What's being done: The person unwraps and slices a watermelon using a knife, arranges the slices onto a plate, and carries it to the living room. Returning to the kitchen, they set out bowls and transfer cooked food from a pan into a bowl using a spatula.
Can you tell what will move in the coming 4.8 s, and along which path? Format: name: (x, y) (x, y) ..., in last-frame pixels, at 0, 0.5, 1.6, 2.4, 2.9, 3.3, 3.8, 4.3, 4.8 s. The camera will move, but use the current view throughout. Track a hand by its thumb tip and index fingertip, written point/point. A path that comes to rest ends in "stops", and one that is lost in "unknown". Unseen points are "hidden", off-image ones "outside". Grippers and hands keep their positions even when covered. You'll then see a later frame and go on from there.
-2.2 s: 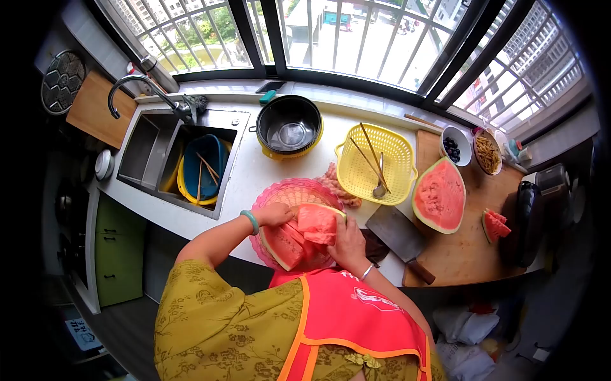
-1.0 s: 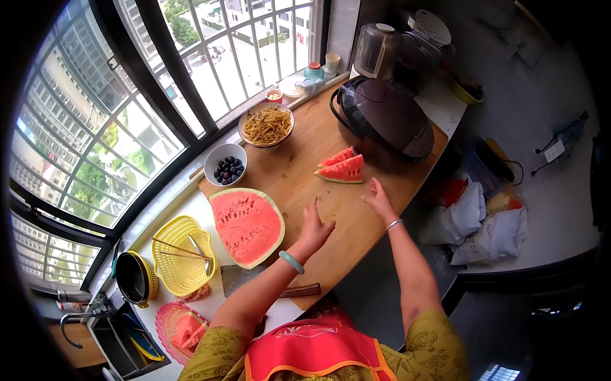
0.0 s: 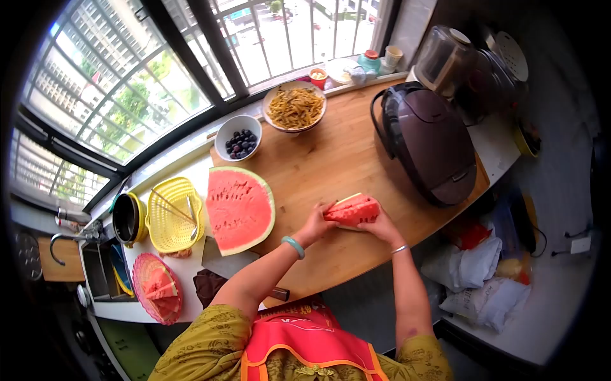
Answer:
pink plastic fruit plate: (158, 289) (158, 289) (158, 289) outside outside outside hidden hidden hidden
pair of watermelon wedges: (351, 211) (222, 298) hidden hidden hidden hidden hidden hidden hidden
left hand: (337, 225)/(334, 202) (216, 306)/(203, 283) (144, 295)/(145, 293) (276, 372)/(275, 371) outside outside unknown
right hand: (358, 226)/(364, 198) (238, 308)/(236, 276) (167, 282)/(173, 276) outside outside outside unknown

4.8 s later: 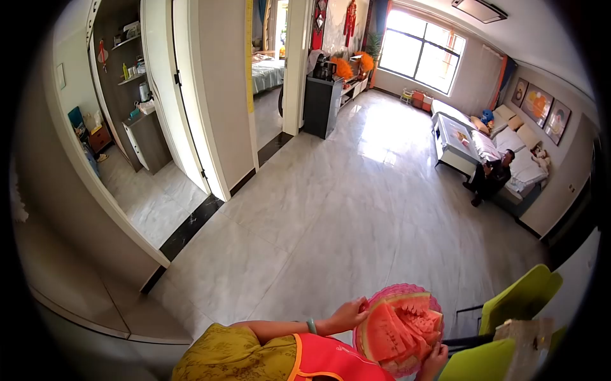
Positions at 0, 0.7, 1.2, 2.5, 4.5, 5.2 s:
pink plastic fruit plate: (398, 330) (451, 205) (457, 159) (464, 130) hidden hidden
left hand: (370, 312)/(365, 308) (435, 189)/(432, 189) (445, 149)/(443, 150) (457, 123)/(455, 123) (461, 192)/(459, 195) (452, 191)/(451, 194)
right hand: (438, 341)/(438, 343) (475, 217)/(473, 223) (475, 167)/(474, 170) (475, 135)/(475, 137) (442, 143)/(440, 144) (399, 151)/(397, 153)

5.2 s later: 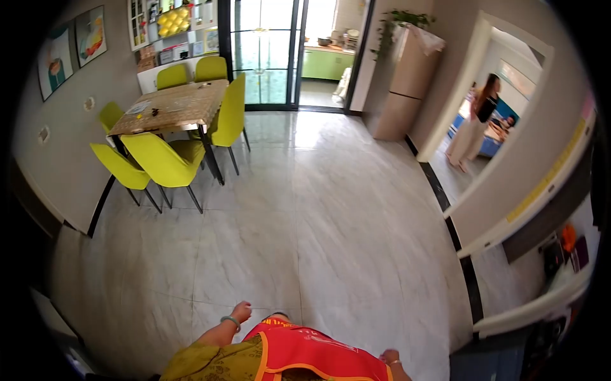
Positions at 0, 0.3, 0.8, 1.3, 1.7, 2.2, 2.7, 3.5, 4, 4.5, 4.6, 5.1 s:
left hand: (250, 310)/(251, 307) (238, 291)/(237, 293) (313, 167)/(313, 168) (286, 165)/(284, 168) (304, 109)/(304, 110) (311, 98)/(310, 101) (300, 96)/(298, 98) (304, 57)/(304, 57) (299, 61)/(296, 61) (287, 52)/(284, 53) (283, 52)/(281, 54) (273, 66)/(273, 68)
right hand: (383, 351)/(382, 350) (367, 250)/(367, 248) (385, 213)/(384, 216) (355, 129)/(354, 131) (360, 134)/(359, 136) (357, 111)/(356, 112) (335, 86)/(334, 88) (333, 73)/(332, 75) (320, 67)/(320, 69) (293, 55)/(294, 56) (288, 49)/(289, 49) (279, 46)/(279, 46)

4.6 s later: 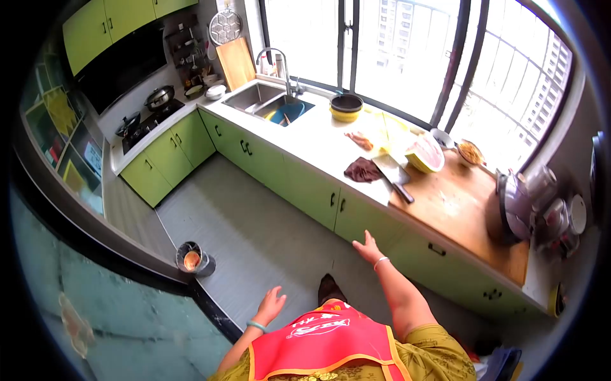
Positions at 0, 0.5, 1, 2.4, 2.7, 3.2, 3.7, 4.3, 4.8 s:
dark brown cloth: (363, 170) (354, 165) (319, 158) (234, 108) (230, 108) hidden hidden hidden hidden
small white bowl: hidden hidden (218, 84) (218, 84) (218, 84) (218, 84) (218, 84) (218, 82) (195, 95)
left hand: (285, 298)/(280, 289) (247, 303)/(244, 306) (238, 205)/(237, 204) (201, 122)/(199, 118) (194, 116)/(192, 112) (205, 92)/(203, 89) (202, 93)/(201, 89) (192, 97)/(192, 97) (192, 98)/(194, 98)
right hand: (353, 243)/(367, 231) (359, 170)/(359, 164) (315, 163)/(326, 156) (233, 109)/(239, 109) (224, 98)/(229, 96) (220, 88)/(224, 86) (215, 77)/(218, 76) (222, 81)/(225, 79) (199, 91)/(202, 92)

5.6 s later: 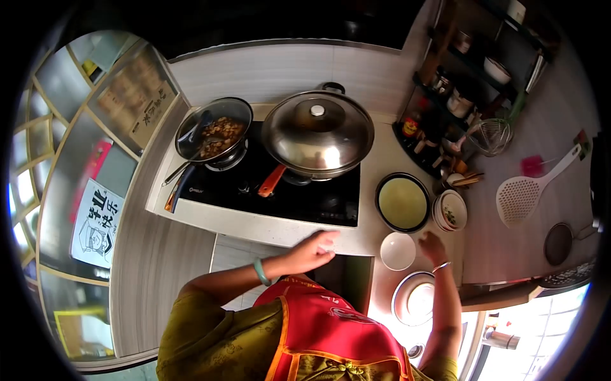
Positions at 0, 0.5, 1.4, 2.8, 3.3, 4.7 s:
steel wok lid: (318, 131) (316, 131) (368, 205) outside stops
pale green enamel bowl: (402, 202) (402, 202) (402, 202) (402, 202) (403, 201) (292, 243)
left hand: (331, 255)/(338, 233) (288, 131)/(287, 108) (368, 184)/(380, 174) (373, 309)/(393, 292) (382, 203)/(383, 186) (275, 260)/(267, 245)
right hand: (418, 239)/(423, 235) (307, 116)/(313, 105) (388, 204)/(403, 189) (432, 343)/(441, 335) (414, 220)/(425, 222) (390, 264)/(389, 255)

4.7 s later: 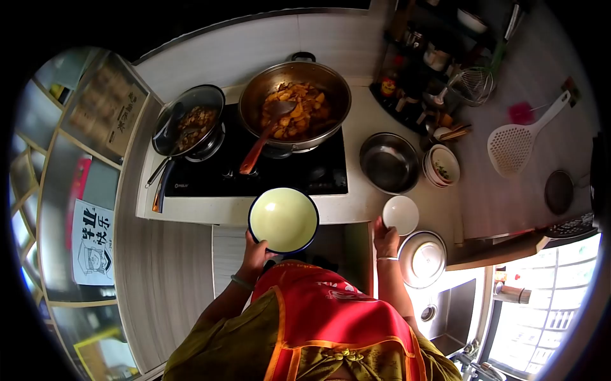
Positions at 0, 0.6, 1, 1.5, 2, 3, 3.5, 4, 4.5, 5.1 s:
small white bowl: (400, 215) (421, 204) (421, 204) (421, 204) (421, 204) (421, 204) (421, 204) (421, 204) (422, 204) (426, 211)
pale green enamel bowl: (284, 220) (207, 210) (183, 195) (185, 183) stops
white bowl of chopped scallions: (443, 165) (443, 165) (443, 165) (443, 165) (443, 165) (383, 113) (372, 115) stops
larger white bowl: hidden hidden hidden hidden hidden (444, 165) (444, 165) (460, 171) (390, 195) (383, 216)
left hand: (269, 241)/(258, 226) (210, 234)/(210, 226) (192, 214)/(191, 211) (192, 208)/(196, 209) (327, 207)/(331, 205) (377, 120)/(372, 114) (371, 117)/(369, 119) (395, 121)/(391, 115) (371, 201)/(378, 195) (366, 220)/(372, 220)
right hand: (388, 227)/(385, 218) (388, 210)/(382, 212) (367, 211)/(364, 210) (451, 183)/(449, 187) (451, 178)/(455, 180) (455, 183)/(450, 189) (452, 181)/(449, 186) (469, 187)/(467, 187) (435, 203)/(440, 206) (441, 208)/(443, 205)

